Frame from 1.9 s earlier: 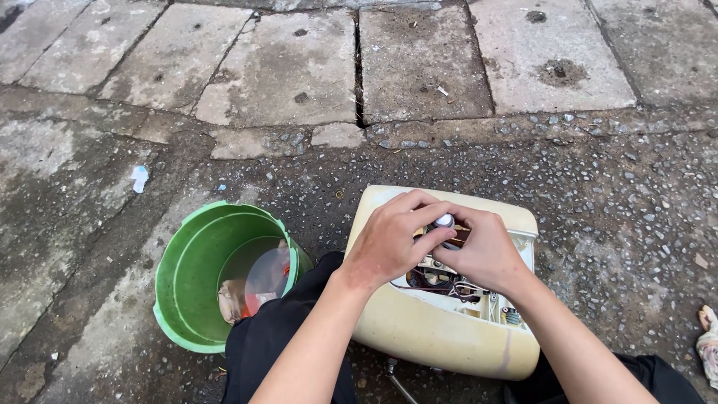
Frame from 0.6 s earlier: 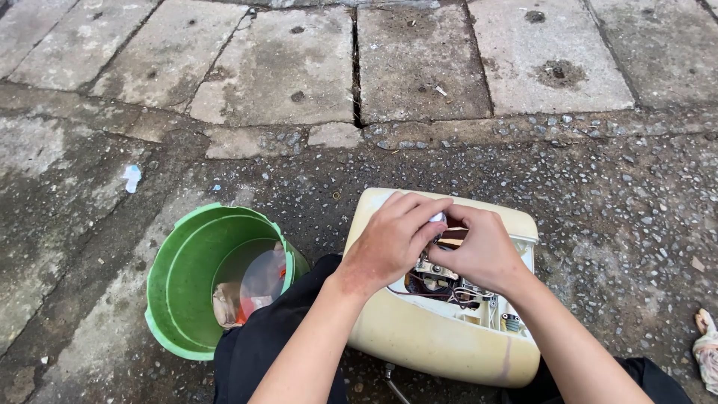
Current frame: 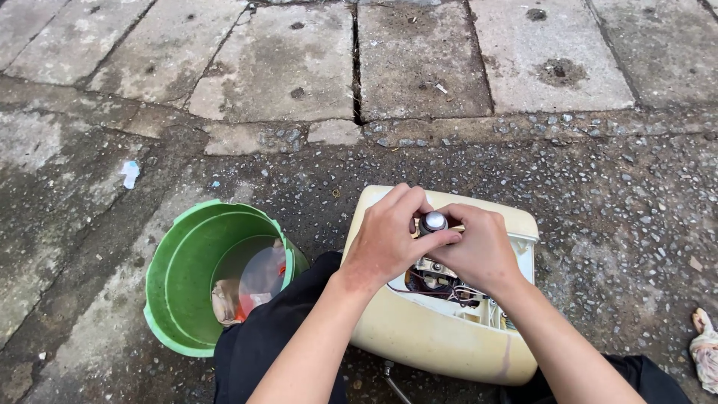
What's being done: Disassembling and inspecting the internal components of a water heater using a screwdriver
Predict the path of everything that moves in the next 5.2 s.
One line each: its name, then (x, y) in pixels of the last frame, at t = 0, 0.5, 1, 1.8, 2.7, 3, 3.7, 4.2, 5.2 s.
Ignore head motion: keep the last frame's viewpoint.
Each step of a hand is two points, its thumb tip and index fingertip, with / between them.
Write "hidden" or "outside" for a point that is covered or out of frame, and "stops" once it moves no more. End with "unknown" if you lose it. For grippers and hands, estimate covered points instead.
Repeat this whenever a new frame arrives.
screwdriver with grey and black handle: (434, 223) (440, 221) (443, 222) (443, 229) (431, 222) (430, 223) (389, 274) (381, 271) (384, 226)
left hand: (455, 232)/(430, 215) (459, 234)/(443, 213) (452, 232)/(450, 209) (454, 238)/(447, 217) (459, 234)/(436, 216) (448, 238)/(438, 217) (370, 286)/(369, 274) (362, 281)/(354, 278) (376, 258)/(372, 246)
right hand: (431, 248)/(434, 223) (434, 248)/(439, 221) (435, 250)/(435, 222) (429, 256)/(428, 201) (429, 257)/(431, 194) (429, 257)/(427, 192) (438, 266)/(433, 265) (434, 264)/(431, 264) (437, 274)/(438, 271)

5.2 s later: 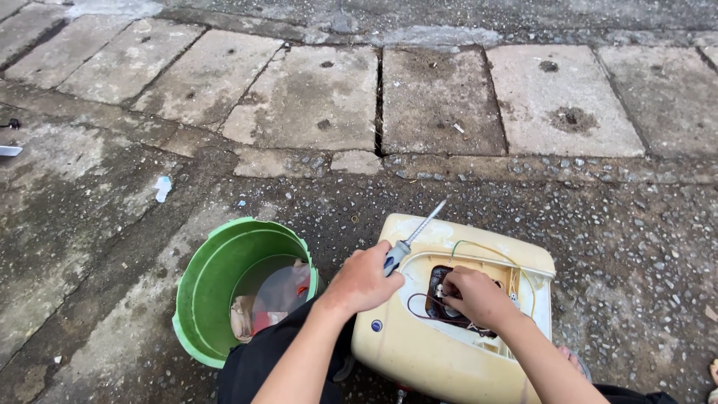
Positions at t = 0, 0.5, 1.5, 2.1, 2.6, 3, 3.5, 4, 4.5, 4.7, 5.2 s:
screwdriver with grey and black handle: (403, 247) (436, 238) (421, 228) (406, 216) (445, 240) (448, 238) (451, 239) (453, 245) (459, 257) (448, 242) (446, 245)
yellow-green ground wire: (497, 254) (491, 251) (476, 244) (458, 257) (478, 261) (477, 265) (476, 266) (479, 261) (480, 264) (472, 257) (466, 260)
left hand: (394, 277)/(389, 265) (442, 267)/(436, 266) (442, 264)/(437, 259) (433, 253)/(426, 246) (447, 277)/(443, 268) (453, 277)/(449, 262) (453, 277)/(449, 262) (447, 271)/(445, 260) (451, 275)/(450, 267) (445, 273)/(444, 265) (443, 277)/(443, 269)
right hand: (450, 298)/(450, 295) (460, 275)/(464, 271) (469, 258)/(469, 228) (466, 264)/(460, 261) (473, 258)/(466, 264) (474, 261)/(464, 266) (472, 267)/(463, 269) (471, 261)/(467, 270) (471, 267)/(464, 273) (463, 269)/(461, 269) (457, 277)/(458, 277)

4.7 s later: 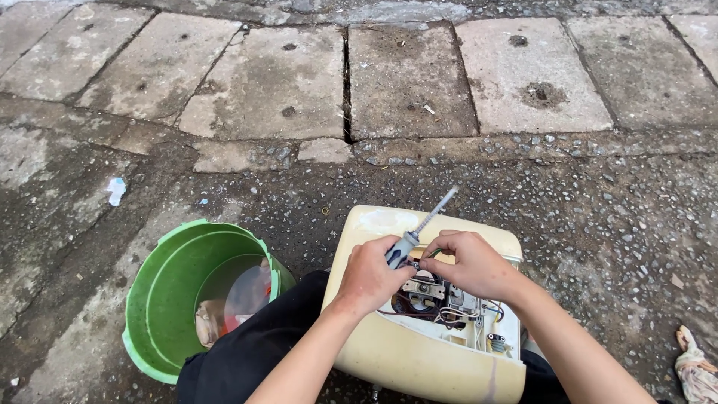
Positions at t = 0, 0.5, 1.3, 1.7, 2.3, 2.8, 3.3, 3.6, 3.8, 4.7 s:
screwdriver with grey and black handle: (411, 238) (409, 241) (404, 253) (393, 241) (383, 243) (386, 242) (407, 262) (404, 258) (407, 259) (402, 235)
yellow-green ground wire: (438, 251) (431, 254) (469, 254) (438, 259) (432, 257) (430, 256) (447, 255) (448, 259) (455, 255) (441, 248)
left hand: (408, 270)/(409, 261) (407, 275)/(407, 266) (395, 278)/(394, 261) (381, 263)/(376, 243) (370, 258)/(367, 246) (371, 259)/(369, 245) (394, 281)/(391, 273) (398, 278)/(395, 264) (404, 281)/(401, 268) (416, 263)/(409, 249)
right hand: (427, 265)/(426, 264) (421, 274)/(423, 273) (409, 282)/(420, 283) (417, 283)/(421, 283) (420, 284)/(419, 275) (415, 279)/(414, 270) (416, 286)/(415, 277) (418, 288)/(415, 280) (418, 288)/(415, 283) (425, 262)/(425, 253)

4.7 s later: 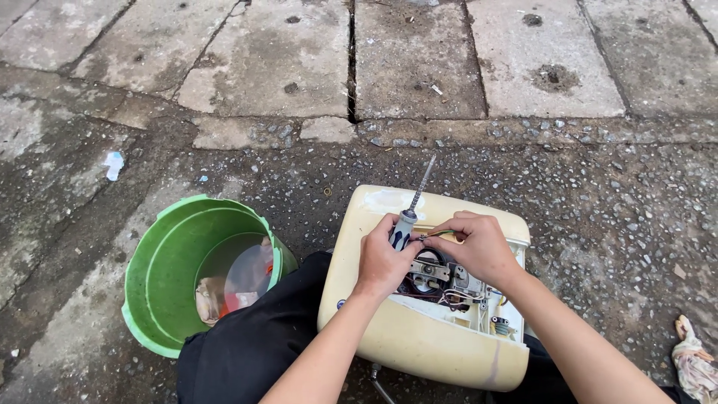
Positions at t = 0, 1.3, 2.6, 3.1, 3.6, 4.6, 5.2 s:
screwdriver with grey and black handle: (408, 217) (411, 215) (416, 220) (417, 220) (415, 221) (408, 239) (406, 238)
yellow-green ground wire: (448, 231) (449, 228) (448, 232) (446, 234) (448, 242) (480, 238) (470, 235)
left hand: (422, 245)/(415, 231) (421, 245)/(422, 236) (421, 253)/(422, 243) (421, 252)/(423, 244) (419, 249)/(421, 242) (403, 266)/(403, 256) (405, 264)/(400, 248)
right hand: (431, 245)/(431, 236) (432, 240)/(443, 222) (440, 234)/(448, 241) (441, 235)/(449, 242) (435, 253)/(449, 245) (413, 270)/(420, 266) (414, 264)/(418, 262)

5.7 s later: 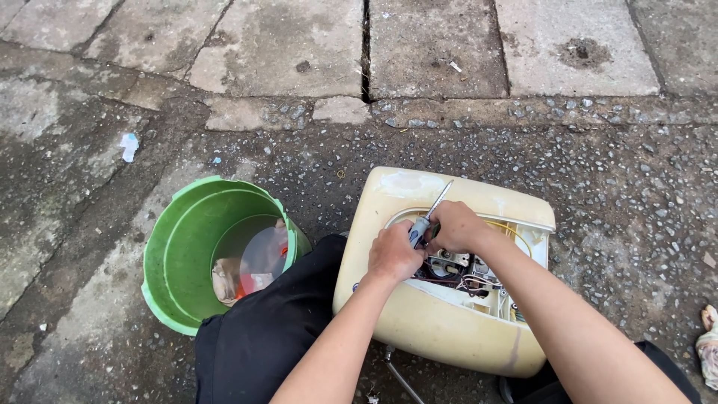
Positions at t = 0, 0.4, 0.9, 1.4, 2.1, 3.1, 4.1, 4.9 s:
screwdriver with grey and black handle: (422, 224) (425, 224) (425, 227) (423, 227) (406, 208) (447, 196) (439, 185) (433, 186)
yellow-green ground wire: (491, 223) (497, 223) (501, 226) (495, 223) (498, 219) (481, 216) stops
left hand: (422, 252)/(416, 235) (422, 251)/(416, 237) (422, 251)/(415, 238) (415, 248)/(412, 240) (384, 229)/(384, 219) (438, 221)/(435, 205) (431, 216)/(429, 206) (429, 214)/(426, 210)
right hand: (429, 251)/(430, 242) (434, 247)/(433, 238) (436, 252)/(435, 236) (434, 252)/(437, 227) (431, 249)/(429, 233) (440, 252)/(428, 247) (441, 253)/(441, 248) (442, 253)/(443, 250)

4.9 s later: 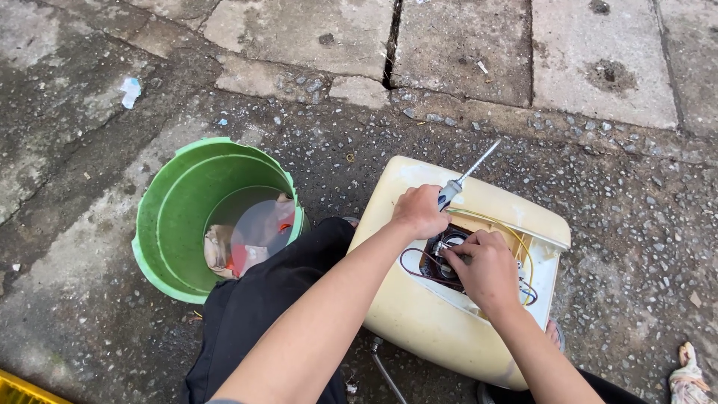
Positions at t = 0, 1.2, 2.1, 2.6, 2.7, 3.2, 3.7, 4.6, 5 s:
screwdriver with grey and black handle: (452, 187) (452, 195) (449, 191) (455, 188) (460, 191) (463, 194) (464, 203) (420, 235) (425, 235)
left hand: (444, 214)/(440, 210) (438, 218)/(434, 218) (443, 213)/(439, 211) (445, 214)/(439, 211) (450, 215)/(443, 212) (442, 222)/(444, 213) (444, 218)/(441, 211) (400, 224)/(401, 232) (408, 212)/(412, 221)

